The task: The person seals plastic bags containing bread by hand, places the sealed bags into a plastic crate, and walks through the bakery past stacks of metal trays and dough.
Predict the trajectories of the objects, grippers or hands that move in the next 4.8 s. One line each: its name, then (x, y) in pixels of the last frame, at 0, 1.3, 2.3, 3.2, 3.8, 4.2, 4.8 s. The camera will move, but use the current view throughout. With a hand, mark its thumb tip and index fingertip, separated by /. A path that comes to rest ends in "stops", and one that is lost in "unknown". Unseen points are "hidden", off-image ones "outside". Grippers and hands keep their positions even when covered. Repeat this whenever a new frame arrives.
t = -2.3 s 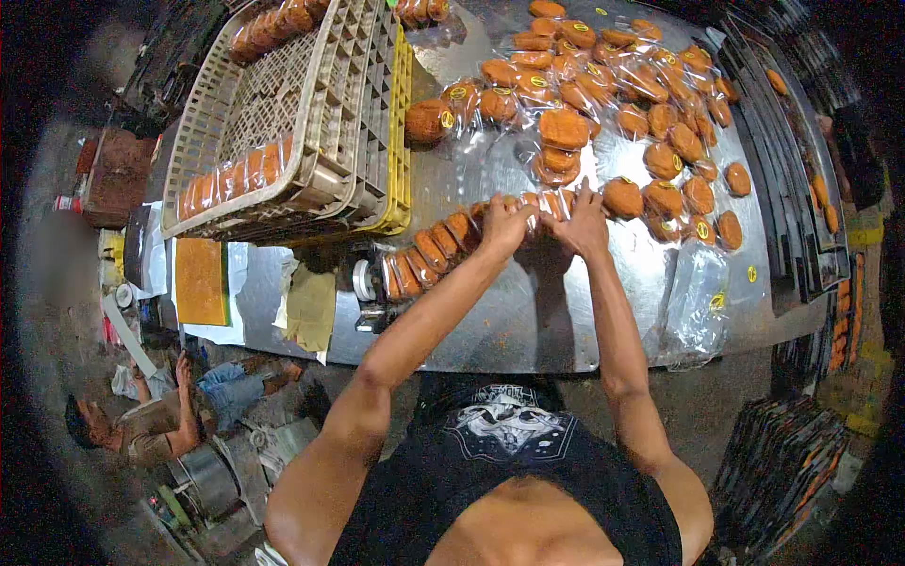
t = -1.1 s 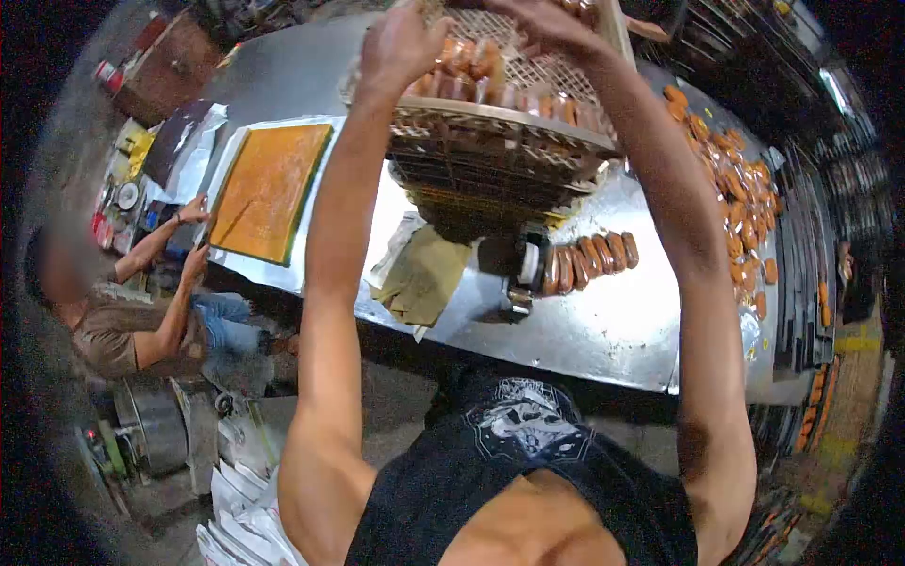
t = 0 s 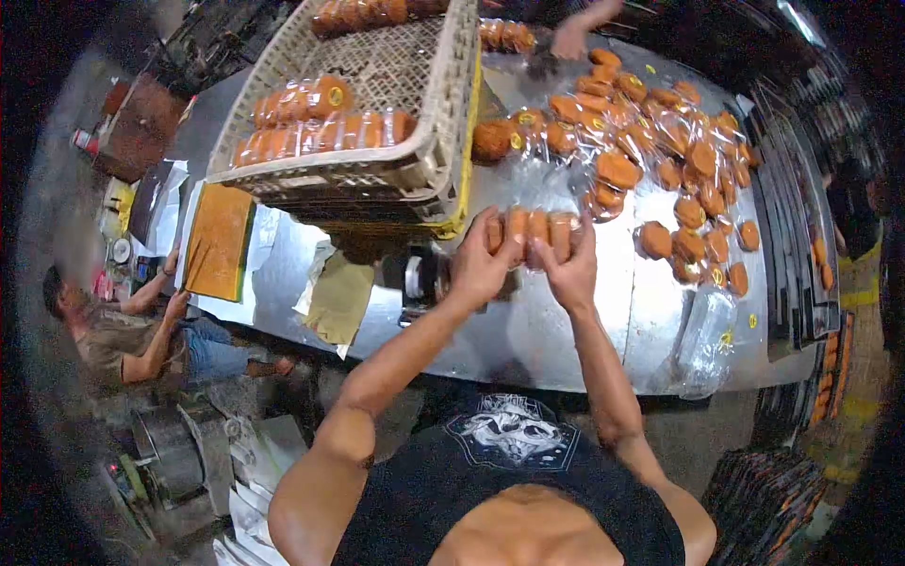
bunch of bagged buns: (533, 233) (380, 89) hidden (366, 86) stops
round bun in a clear bag: hidden hidden hidden (501, 198) (505, 207) (481, 324) (581, 338)
left hand: (517, 239)/(492, 210) (366, 112)/(363, 81) (327, 104)/(321, 100) (338, 92)/(324, 83) (424, 310)/(407, 270) (473, 350)/(494, 317) (582, 316)/(584, 308)
right hand: (536, 243)/(583, 217) (589, 279)/(578, 270) (695, 150)/(698, 147) (599, 162)/(620, 149) (498, 225)/(518, 203) (489, 317)/(498, 309) (609, 318)/(610, 317)

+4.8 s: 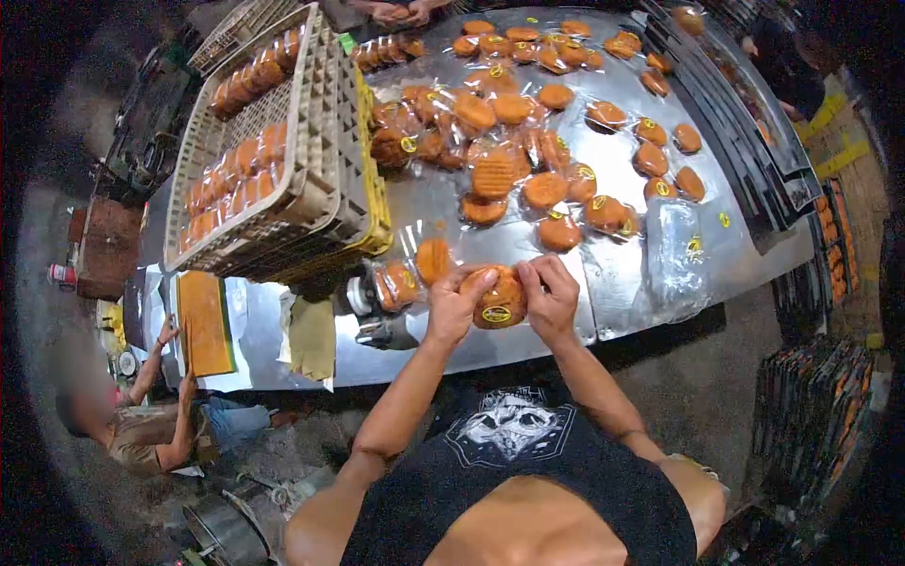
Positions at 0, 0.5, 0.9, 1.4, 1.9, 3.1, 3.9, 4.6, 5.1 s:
round bun in a clear bag: (496, 296) (488, 307) (429, 363) (389, 392) (337, 368) (498, 276) (418, 281) stops
round bun in a clear bag: (433, 259) (433, 259) (433, 259) (433, 259) (433, 259) (434, 255) (405, 339) (409, 351) (415, 340)
left hand: (490, 275)/(494, 267) (469, 260)/(448, 238) (428, 348)/(423, 343) (366, 372)/(369, 375) (317, 368)/(327, 354) (446, 263)/(432, 250) (373, 354)/(376, 324) (350, 336)/(339, 316) (395, 328)/(397, 326)
right hand: (517, 267)/(520, 266) (497, 293)/(488, 288) (431, 321)/(438, 323) (381, 380)/(387, 379) (356, 319)/(367, 321) (492, 283)/(512, 265) (397, 324)/(401, 320) (390, 350)/(386, 341) (407, 321)/(409, 314)

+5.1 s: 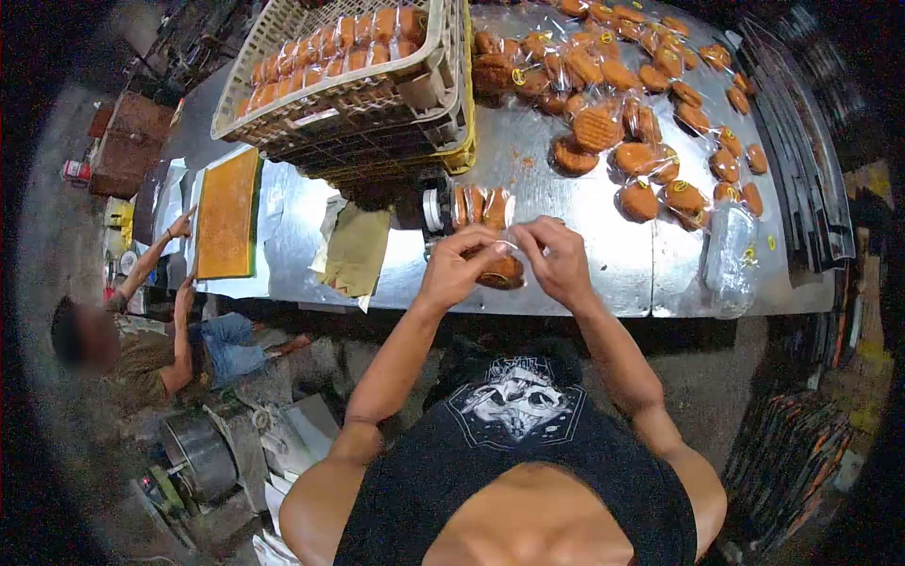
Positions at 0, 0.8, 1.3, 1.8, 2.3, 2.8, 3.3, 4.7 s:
round bun in a clear bag: (499, 266) (416, 286) (411, 280) (470, 281) (393, 279) (413, 282) (456, 288) hidden
round bun in a clear bag: (595, 127) (595, 127) (595, 127) (595, 127) (595, 127) (595, 127) (595, 127) (478, 258)
left hand: (501, 243)/(501, 242) (393, 280)/(406, 263) (406, 289)/(402, 253) (464, 276)/(478, 254) (389, 274)/(389, 253) (408, 287)/(395, 259) (441, 249)/(454, 247) (451, 212)/(468, 218)
right hand: (518, 237)/(520, 231) (426, 240)/(440, 248) (441, 276)/(459, 279) (475, 277)/(492, 234) (432, 244)/(442, 246) (435, 280)/(447, 286) (457, 298)/(460, 249) (507, 229)/(514, 214)

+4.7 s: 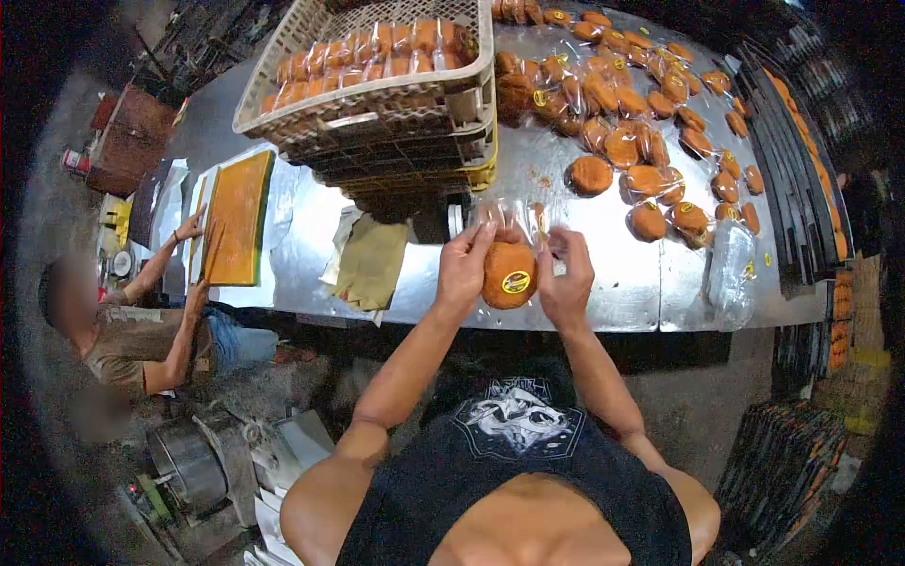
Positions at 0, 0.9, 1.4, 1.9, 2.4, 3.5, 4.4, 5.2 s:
round bun in a clear bag: (508, 273) (539, 283) (472, 307) (427, 301) (492, 301) hidden (550, 221) (550, 221)
round bun in a clear bag: (590, 175) (590, 175) (590, 175) (590, 175) (590, 175) (577, 251) (519, 318) (490, 280)
left hand: (493, 225)/(507, 232) (546, 248)/(548, 241) (468, 282)/(451, 265) (419, 298)/(417, 277) (503, 298)/(512, 283) (580, 220)/(584, 222) (540, 296)/(535, 292) (490, 272)/(485, 256)
right hand: (545, 244)/(552, 230) (563, 259)/(560, 248) (479, 308)/(479, 284) (452, 283)/(464, 288) (500, 299)/(518, 278) (614, 225)/(608, 230) (555, 271)/(549, 271) (494, 289)/(502, 263)

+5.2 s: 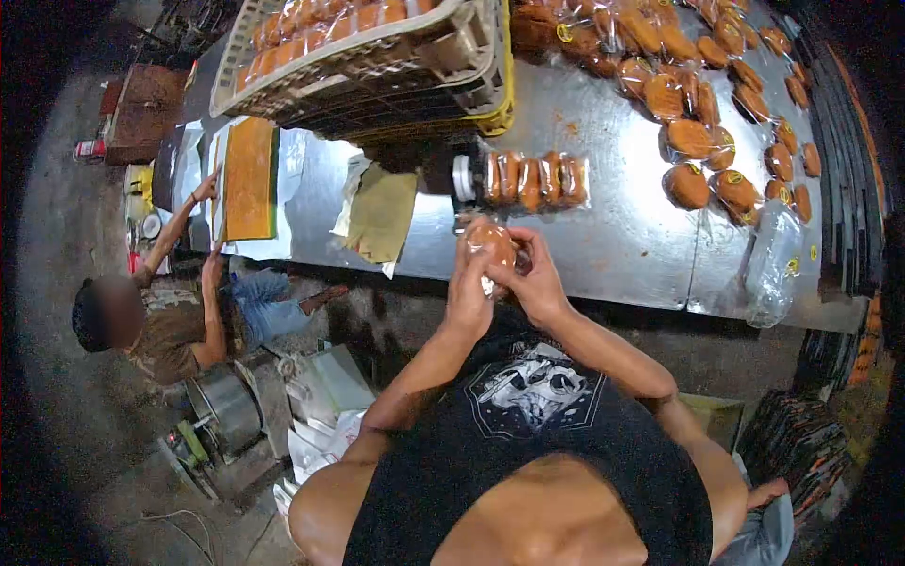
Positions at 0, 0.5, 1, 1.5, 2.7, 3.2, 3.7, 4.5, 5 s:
round bun in a clear bag: (489, 252) (417, 238) (494, 249) hidden (591, 176) stops
round bun in a clear bag: (686, 185) (686, 185) (686, 185) (686, 185) (519, 268) (526, 224) (575, 228) (487, 263) (422, 225)
left hand: (485, 248)/(484, 224) (411, 238)/(417, 216) (490, 237)/(508, 228) (682, 192)/(688, 172) (512, 262)/(528, 236) (497, 175)/(518, 177) (584, 206)/(575, 183) (467, 240)/(455, 229) (407, 221)/(412, 204)
right hand: (492, 264)/(507, 230) (474, 246)/(483, 247) (500, 240)/(521, 216) (582, 208)/(597, 175) (505, 216)/(515, 208) (566, 191)/(573, 179) (602, 192)/(585, 181) (477, 259)/(484, 240) (450, 224)/(461, 227)

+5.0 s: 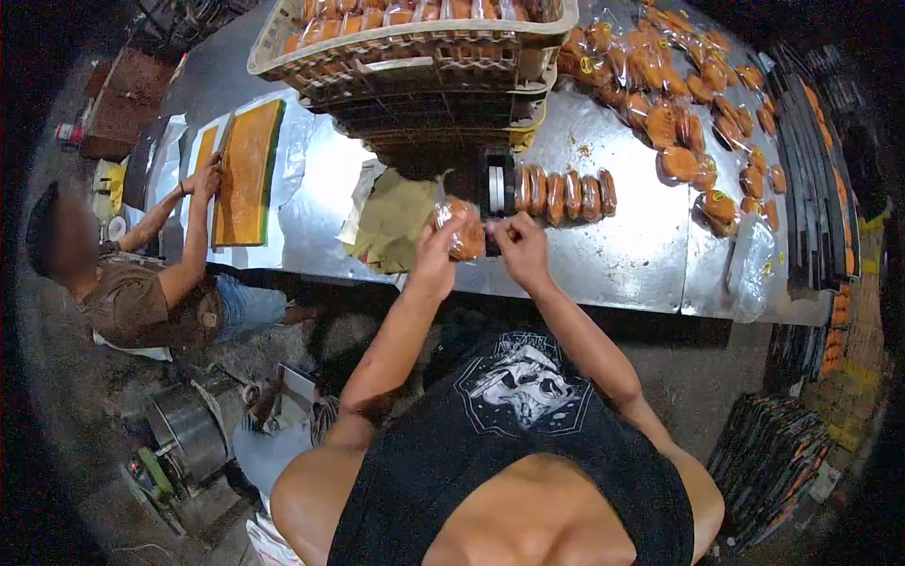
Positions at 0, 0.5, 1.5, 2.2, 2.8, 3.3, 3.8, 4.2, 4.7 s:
round bun in a clear bag: (458, 229) (504, 214) (555, 243) (496, 199) (508, 215) (578, 243) hidden hidden hidden
round bun in a clear bag: (679, 164) (679, 164) (679, 164) (679, 164) (679, 164) (679, 164) (683, 162) (673, 217) (585, 230)
left hand: (458, 219)/(457, 205) (524, 238)/(507, 186) (583, 250)/(585, 225) (517, 202)/(515, 170) (525, 234)/(511, 185) (579, 205)/(592, 208) (682, 175)/(688, 157) (682, 211)/(678, 204) (591, 177)/(602, 184)
right hand: (490, 229)/(496, 233) (532, 240)/(540, 244) (576, 240)/(596, 239) (507, 229)/(512, 229) (543, 245)/(550, 257) (601, 244)/(605, 210) (632, 221)/(649, 204) (700, 212)/(693, 209) (640, 198)/(653, 185)

